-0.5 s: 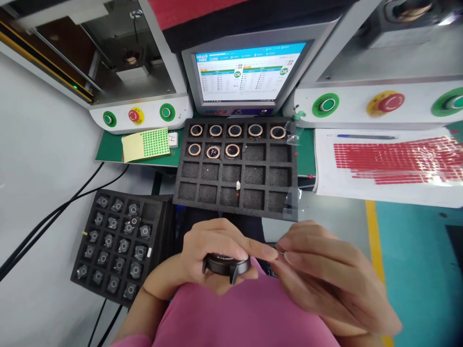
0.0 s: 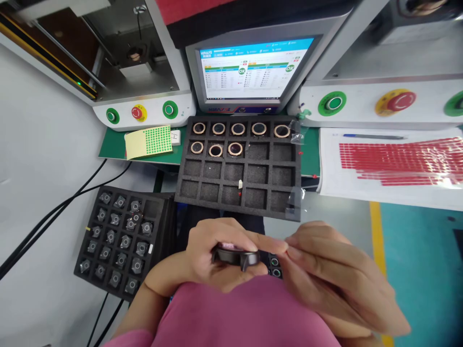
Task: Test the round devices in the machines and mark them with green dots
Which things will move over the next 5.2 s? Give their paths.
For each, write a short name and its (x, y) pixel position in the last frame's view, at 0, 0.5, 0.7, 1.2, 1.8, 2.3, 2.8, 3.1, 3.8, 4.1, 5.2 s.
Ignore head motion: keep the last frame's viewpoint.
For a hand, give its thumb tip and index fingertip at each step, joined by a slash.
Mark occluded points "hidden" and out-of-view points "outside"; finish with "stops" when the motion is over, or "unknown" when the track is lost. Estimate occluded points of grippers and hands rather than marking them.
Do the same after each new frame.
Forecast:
black round smartwatch: (237, 256) (232, 214) (234, 211) (244, 206) (262, 205) (265, 213) (262, 209) (264, 210) (261, 211) (255, 212) (290, 225)
left hand: (276, 271)/(267, 258) (267, 224)/(249, 212) (265, 216)/(253, 211) (256, 212)/(255, 194) (266, 208)/(285, 196) (264, 204)/(280, 201) (263, 204)/(273, 197) (267, 205)/(275, 197) (264, 208)/(271, 200) (253, 188)/(273, 211) (287, 237)/(281, 231)

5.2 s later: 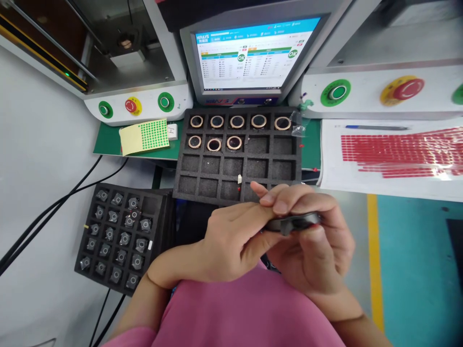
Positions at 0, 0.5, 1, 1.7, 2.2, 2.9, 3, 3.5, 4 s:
black round smartwatch: (293, 223) (294, 230) (282, 222) (269, 204) (278, 213) (229, 233) (228, 237) (260, 222) (256, 209)
left hand: (289, 235)/(282, 228) (281, 239)/(294, 217) (275, 235)/(285, 211) (268, 211)/(271, 204) (277, 222)/(281, 209) (219, 233)/(249, 205) (219, 234)/(252, 207) (142, 213)/(136, 207) (138, 218)/(134, 212)
right hand: (311, 222)/(299, 216) (307, 232)/(308, 235) (306, 221)/(295, 224) (278, 203)/(269, 200) (303, 212)/(288, 209) (234, 234)/(226, 222) (233, 235)/(225, 228) (261, 224)/(260, 218) (261, 210)/(262, 204)

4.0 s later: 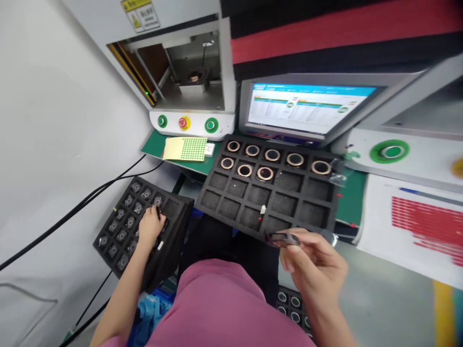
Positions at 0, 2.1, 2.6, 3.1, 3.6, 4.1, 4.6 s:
black round smartwatch: (282, 239) (284, 141) stops
black round smartwatch: (158, 211) (257, 139) stops
gold-rimmed round smartwatch: (195, 78) hidden hidden (192, 70) (214, 139) (232, 185) (233, 186)
gold-rimmed round smartwatch: outside outside outside outside outside (282, 198) (279, 198)
right hand: (287, 242)/(290, 236) outside unknown

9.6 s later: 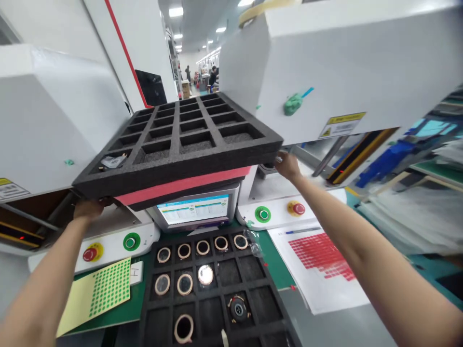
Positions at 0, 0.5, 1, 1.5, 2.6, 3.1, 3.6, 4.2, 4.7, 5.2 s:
gold-rimmed round smartwatch: (184, 328) (184, 328) (184, 328) (185, 317) outside outside outside outside outside outside
left hand: (112, 186)/(100, 197) outside/(109, 333) outside (188, 345)/(193, 324) outside outside outside outside outside outside
right hand: (272, 155)/(276, 156) (209, 235)/(214, 229) (200, 241)/(204, 231) (256, 322)/(271, 342) outside outside unknown

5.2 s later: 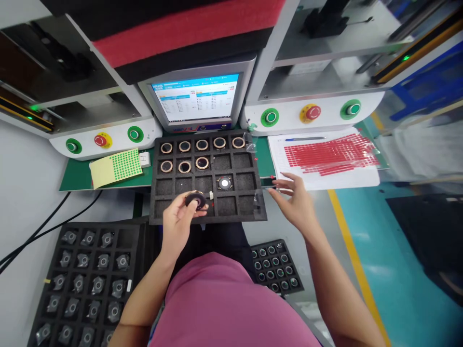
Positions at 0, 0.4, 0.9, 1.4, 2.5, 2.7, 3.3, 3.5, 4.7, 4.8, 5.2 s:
gold-rimmed round smartwatch: (195, 200) (204, 208) (225, 217) (224, 217) (224, 167) (224, 163) stops
gold-rimmed round smartwatch: (225, 182) (225, 182) (225, 182) (225, 182) (225, 182) (225, 182) (227, 184) (228, 191) (244, 228) (244, 225) (220, 208)
clear protective film: (260, 197) (267, 198) (227, 218) (224, 216) hidden hidden hidden hidden hidden hidden hidden
left hand: (198, 198)/(198, 194) (208, 204)/(206, 204) (209, 203)/(235, 206) (232, 217)/(239, 208) (223, 165)/(225, 165) (222, 164)/(224, 166) (225, 188)/(224, 181) (228, 193)/(228, 193) (242, 229)/(248, 220) (241, 225)/(248, 216) (225, 211)/(226, 204)
right hand: (265, 191)/(277, 179) (269, 196)/(279, 185) (232, 213)/(244, 196) (229, 214)/(240, 200) (307, 209)/(337, 204) (296, 206)/(320, 199) (282, 205)/(294, 199) (281, 206)/(295, 195) (256, 228)/(267, 223) (258, 230)/(265, 228) (270, 208)/(286, 195)

